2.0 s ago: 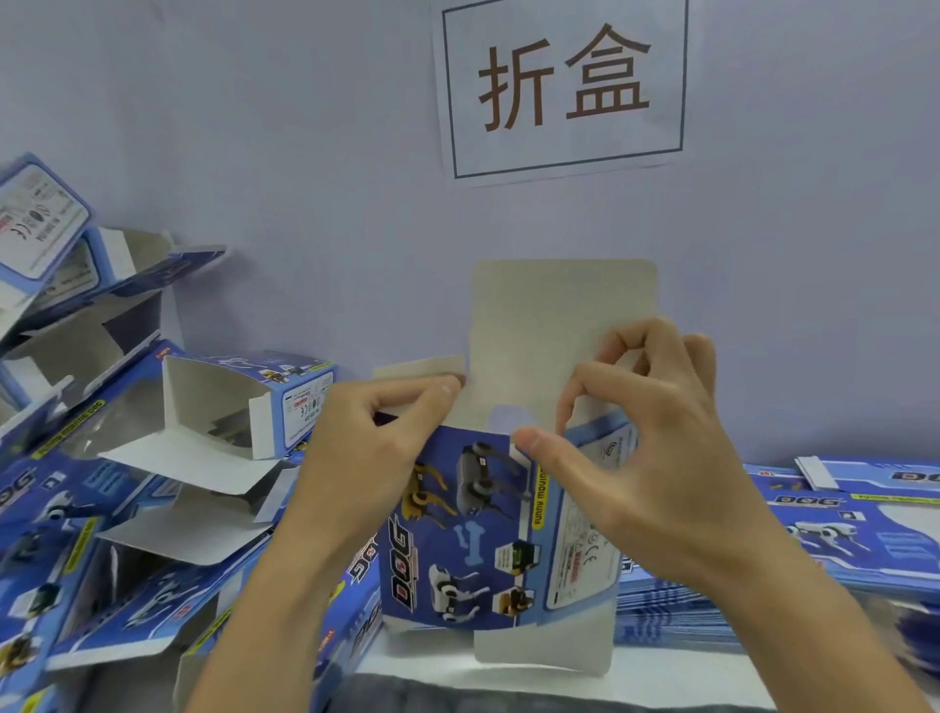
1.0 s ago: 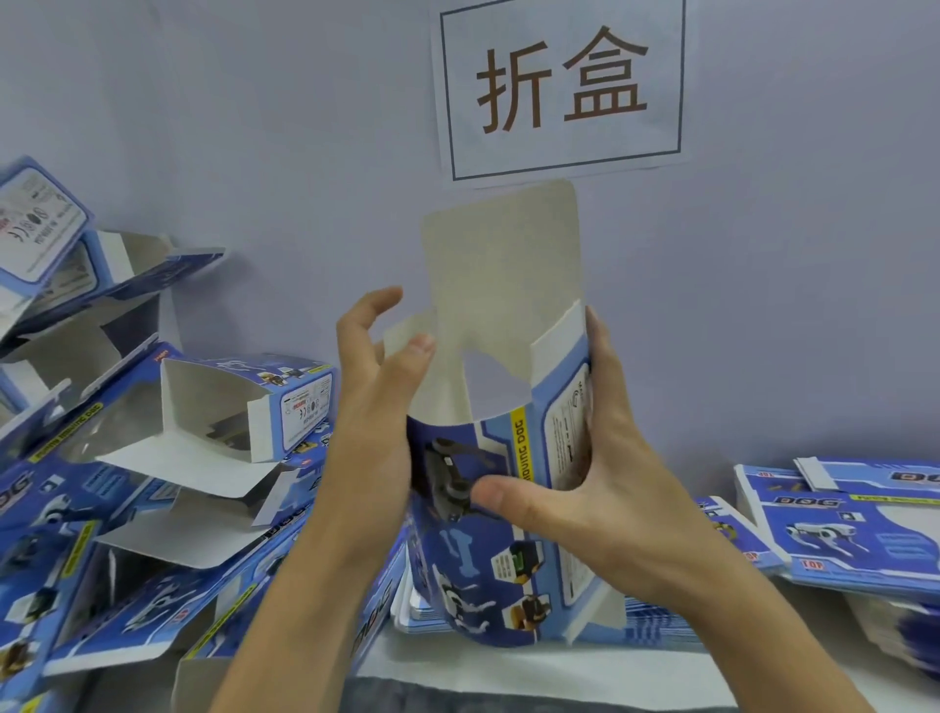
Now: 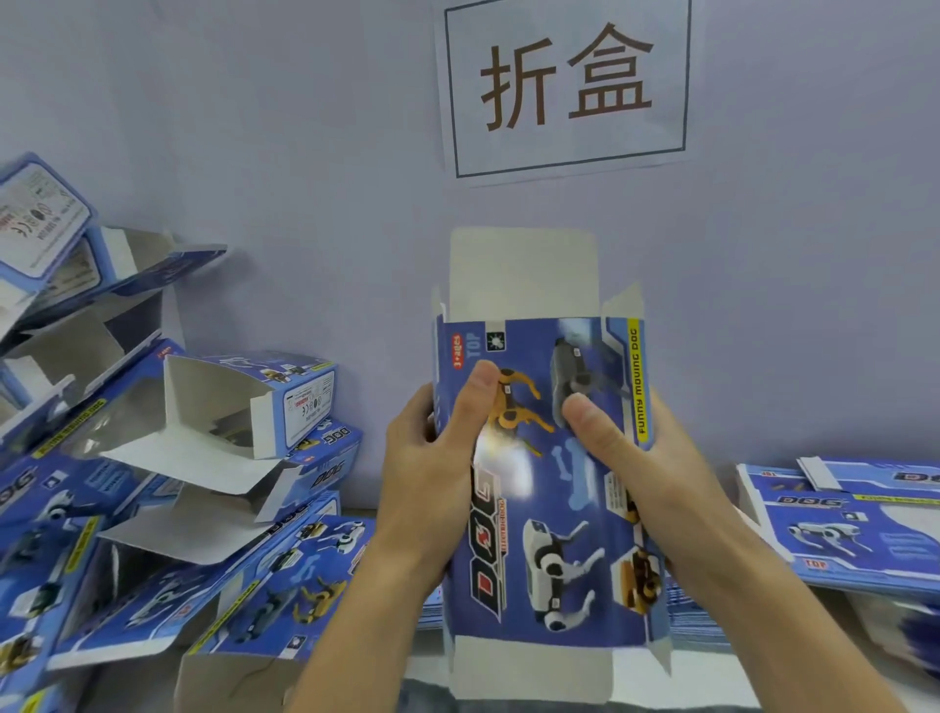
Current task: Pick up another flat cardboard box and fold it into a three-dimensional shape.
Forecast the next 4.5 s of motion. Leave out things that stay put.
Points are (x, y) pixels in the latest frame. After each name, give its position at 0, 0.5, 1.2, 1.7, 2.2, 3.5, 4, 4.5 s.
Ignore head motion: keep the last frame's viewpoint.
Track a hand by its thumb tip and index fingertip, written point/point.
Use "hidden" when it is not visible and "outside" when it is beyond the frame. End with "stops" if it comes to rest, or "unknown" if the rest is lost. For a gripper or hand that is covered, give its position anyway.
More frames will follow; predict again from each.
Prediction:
blue robot dog cardboard box: (543, 478) (549, 482) (533, 498) (559, 505) (542, 514) (536, 532) (641, 438) (475, 613)
left hand: (488, 372)/(501, 389) (531, 397)/(493, 391) (459, 354)/(475, 372) (507, 362)/(496, 331) (483, 352)/(497, 342) (420, 369)/(476, 374) (436, 366)/(469, 357) (442, 433)/(450, 416)
right hand: (580, 402)/(565, 351) (575, 402)/(568, 363) (565, 412)/(566, 359) (603, 383)/(658, 305) (564, 391)/(583, 330) (640, 377)/(571, 395) (763, 320)/(739, 321) (581, 424)/(531, 436)

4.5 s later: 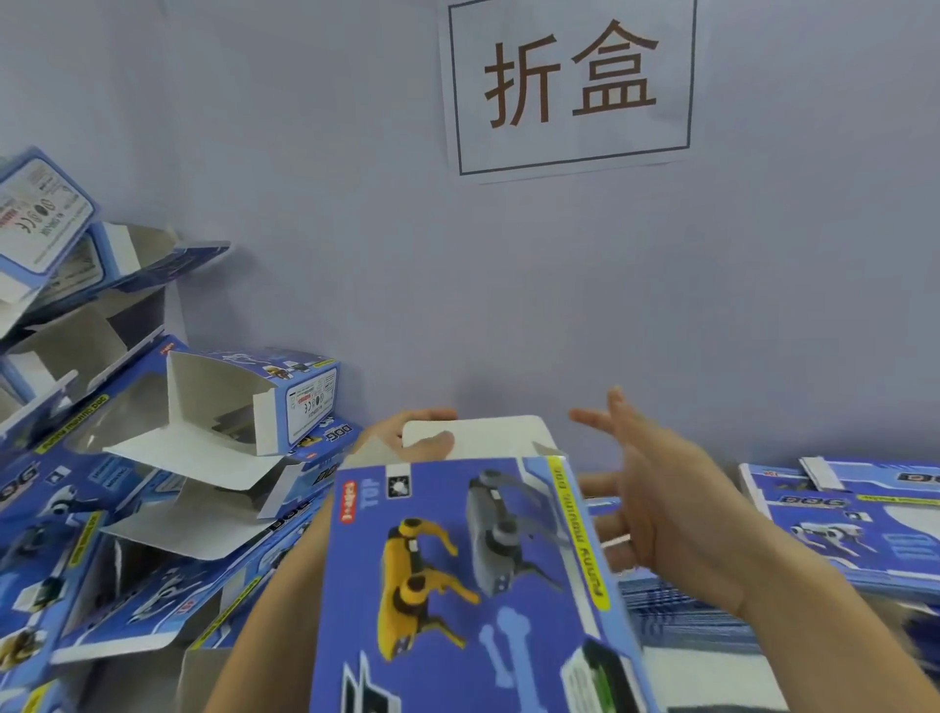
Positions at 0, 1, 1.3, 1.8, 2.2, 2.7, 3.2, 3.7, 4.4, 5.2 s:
blue robot dog cardboard box: (477, 610) (498, 602) (530, 564) (551, 497) (564, 497) (552, 537) (550, 538) (552, 535) (555, 530) (546, 528)
left hand: (445, 430)/(452, 414) (447, 425)/(447, 402) (395, 369)/(406, 377) (470, 335)/(463, 288) (509, 350)/(513, 343) (498, 382)/(505, 418) (473, 377)/(501, 355) (503, 384)/(506, 382) (511, 381)/(522, 386) (528, 422)/(523, 398)
right hand: (585, 422)/(534, 434) (564, 436)/(536, 429) (547, 425)/(549, 381) (619, 353)/(614, 281) (632, 373)/(609, 322) (614, 391)/(601, 394) (623, 404)/(595, 384) (599, 393)/(593, 383) (603, 413)/(608, 411) (594, 430)/(588, 411)

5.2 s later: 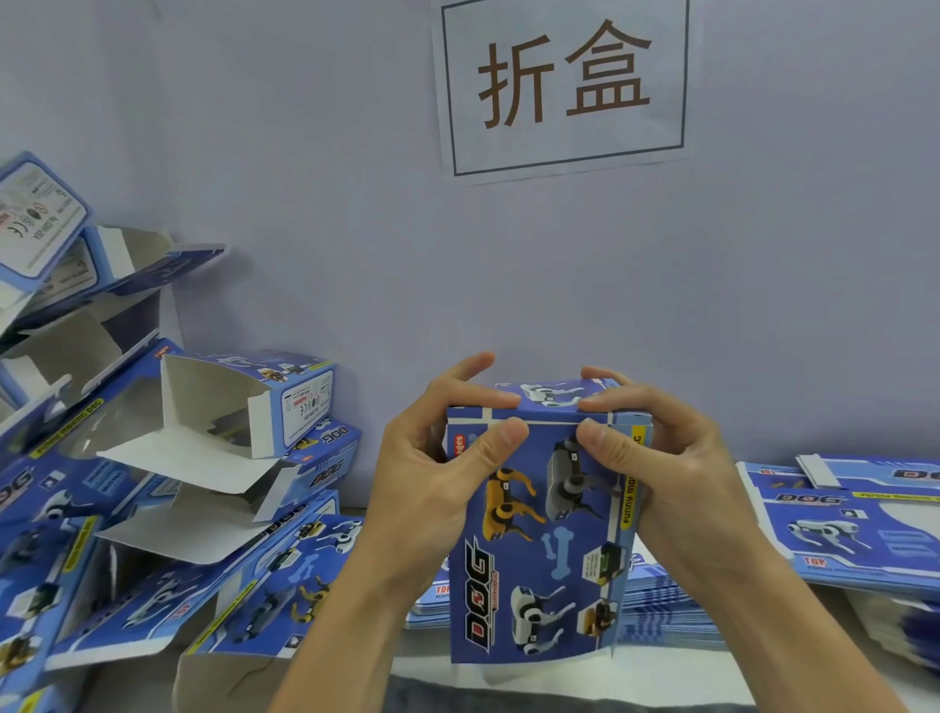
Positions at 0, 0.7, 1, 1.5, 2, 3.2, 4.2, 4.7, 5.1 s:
blue robot dog cardboard box: (540, 529) (548, 533) (545, 529) (554, 483) (488, 350) (543, 590) (541, 591) (570, 558) (553, 606)
left hand: (521, 423)/(516, 399) (532, 420)/(527, 413) (548, 439)/(530, 397) (503, 392)/(490, 351) (383, 388)/(414, 395) (466, 426)/(495, 471) (434, 453)/(463, 469) (454, 419)/(487, 418) (461, 448)/(470, 448)
right hand: (587, 431)/(582, 411) (592, 446)/(601, 432) (598, 422)/(595, 402) (573, 351)/(588, 314) (501, 423)/(525, 395) (566, 454)/(545, 436) (600, 442)/(573, 472) (605, 417)/(575, 444) (587, 420)/(538, 438)

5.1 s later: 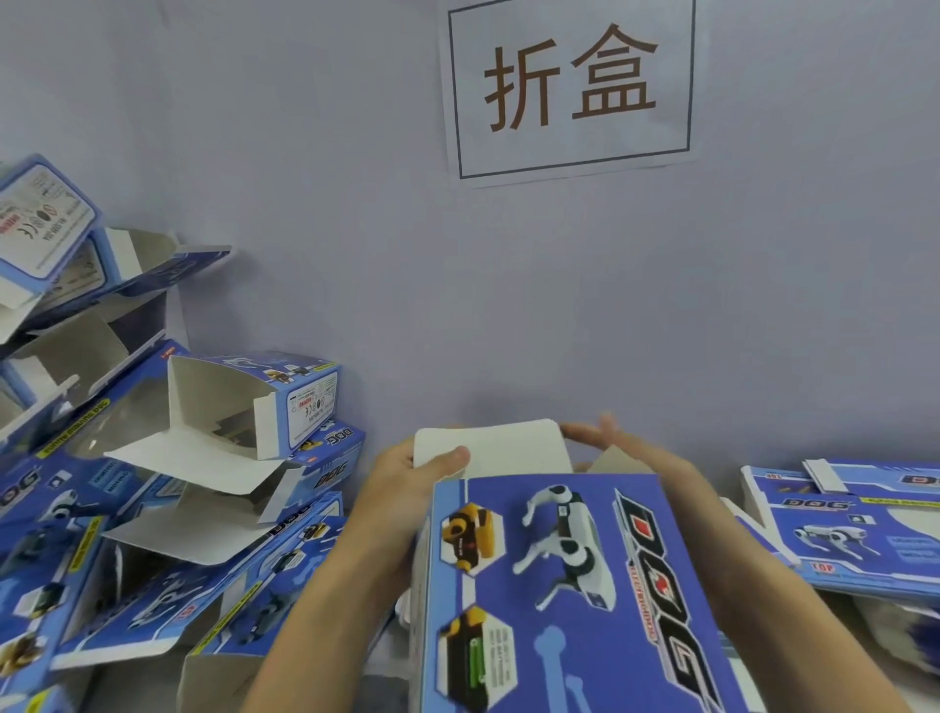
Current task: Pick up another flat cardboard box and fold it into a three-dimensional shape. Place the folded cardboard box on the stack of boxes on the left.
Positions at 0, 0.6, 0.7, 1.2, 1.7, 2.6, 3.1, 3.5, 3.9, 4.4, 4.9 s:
blue robot dog cardboard box: (558, 610) (592, 613) (599, 611) (617, 482) (615, 533) (165, 256) (466, 491) (448, 472) (423, 463) (482, 469) (556, 478)
left hand: (466, 451)/(476, 451) (503, 476)/(513, 465) (503, 476)/(518, 461) (487, 464)/(499, 455) (494, 479)/(503, 431) (517, 609)/(497, 537) (536, 590)/(518, 532) (471, 479)/(482, 478) (400, 431)/(418, 433) (498, 491)/(502, 468) (499, 511)/(524, 464)
right hand: (593, 423)/(544, 442) (568, 473)/(565, 452) (567, 467)/(563, 452) (777, 423)/(811, 416) (628, 495)/(632, 499) (575, 555)/(550, 529) (581, 526)/(592, 470) (582, 525)/(600, 459) (581, 507)/(584, 463) (546, 495)/(568, 443) (694, 399)/(676, 390)

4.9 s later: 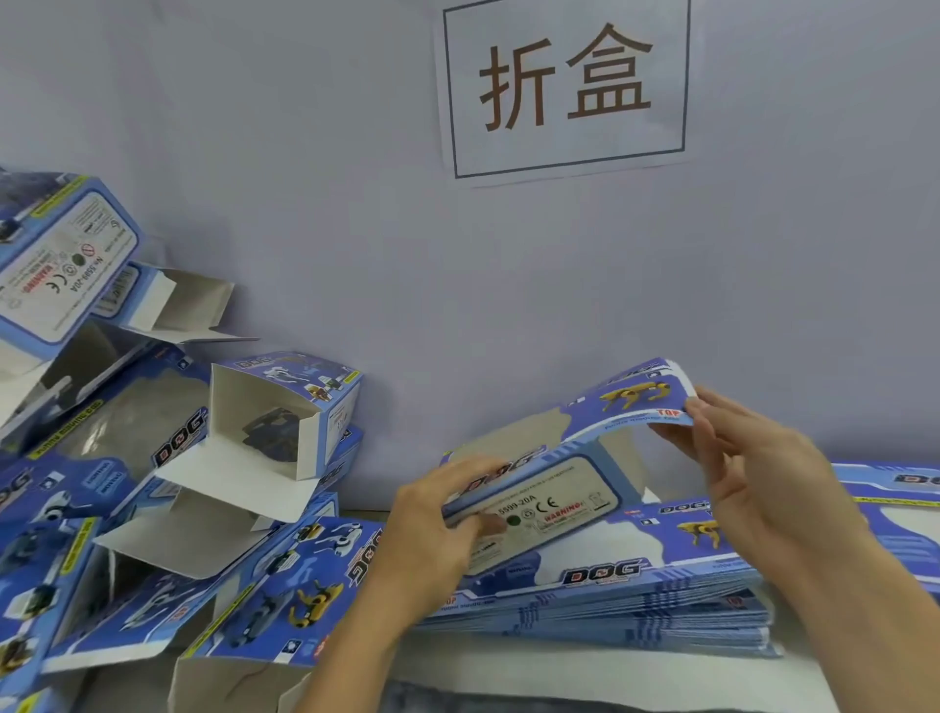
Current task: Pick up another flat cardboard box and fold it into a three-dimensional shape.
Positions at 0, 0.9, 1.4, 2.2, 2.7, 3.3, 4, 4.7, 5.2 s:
blue robot dog cardboard box: (551, 478) (485, 370) (243, 98) (4, 153) stops
blue robot dog cardboard box: (602, 551) (602, 551) (602, 551) (580, 545) (594, 449) (577, 431) (600, 396) (566, 441) (549, 437)
left hand: (494, 511)/(519, 464) (402, 425)/(424, 403) (340, 331)/(375, 312) (515, 569)/(526, 529) (542, 509)/(532, 519) (488, 435)/(453, 410) (482, 445)/(502, 397) (587, 455)/(563, 419) (527, 457)/(496, 331)
right hand: (688, 399)/(670, 390) (594, 500)/(560, 438) (562, 548)/(550, 520) (616, 509)/(592, 489) (572, 454)/(573, 457) (645, 423)/(627, 390) (607, 418)/(593, 370) (554, 445)/(527, 438) (563, 446)/(562, 453)

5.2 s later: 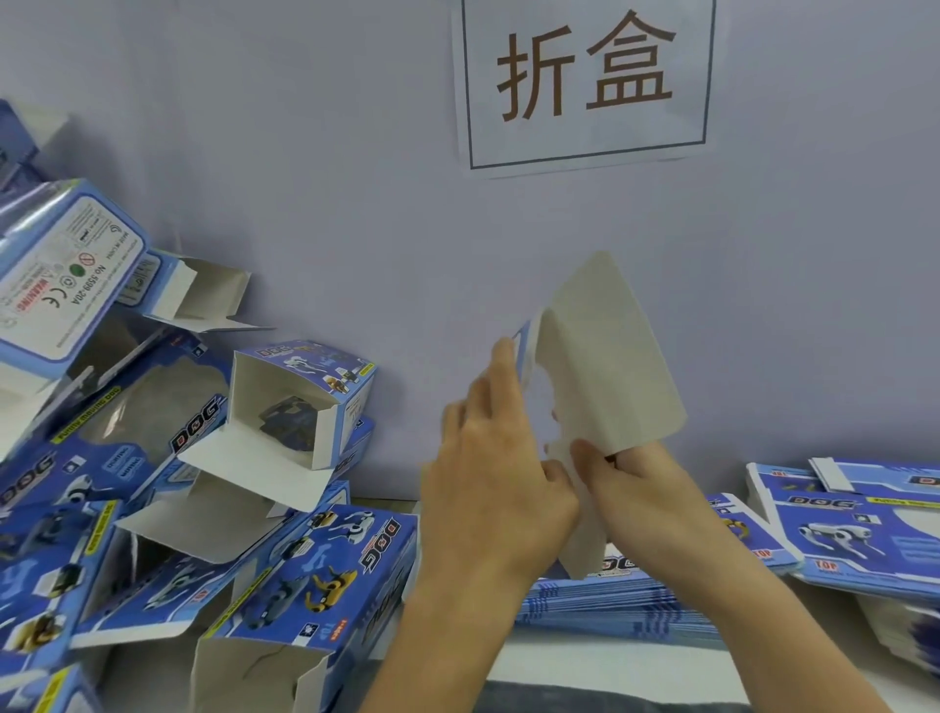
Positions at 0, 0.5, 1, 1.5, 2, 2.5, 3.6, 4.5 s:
blue robot dog cardboard box: (566, 434) (517, 442) (615, 451) (604, 431) (561, 435) (593, 421) (569, 492) (566, 550)
left hand: (542, 452)/(514, 327) (448, 422)/(431, 305) (540, 489)/(568, 390) (571, 502)/(526, 359) (546, 400)/(516, 361) (597, 434)/(556, 370) (560, 385)/(462, 305) (459, 396)/(456, 333)
right hand: (577, 442)/(575, 448) (544, 451)/(547, 475) (672, 424)/(676, 444) (648, 392)/(647, 390) (584, 454)/(608, 347) (630, 397)/(645, 335) (598, 402)/(667, 301) (613, 403)/(609, 331)

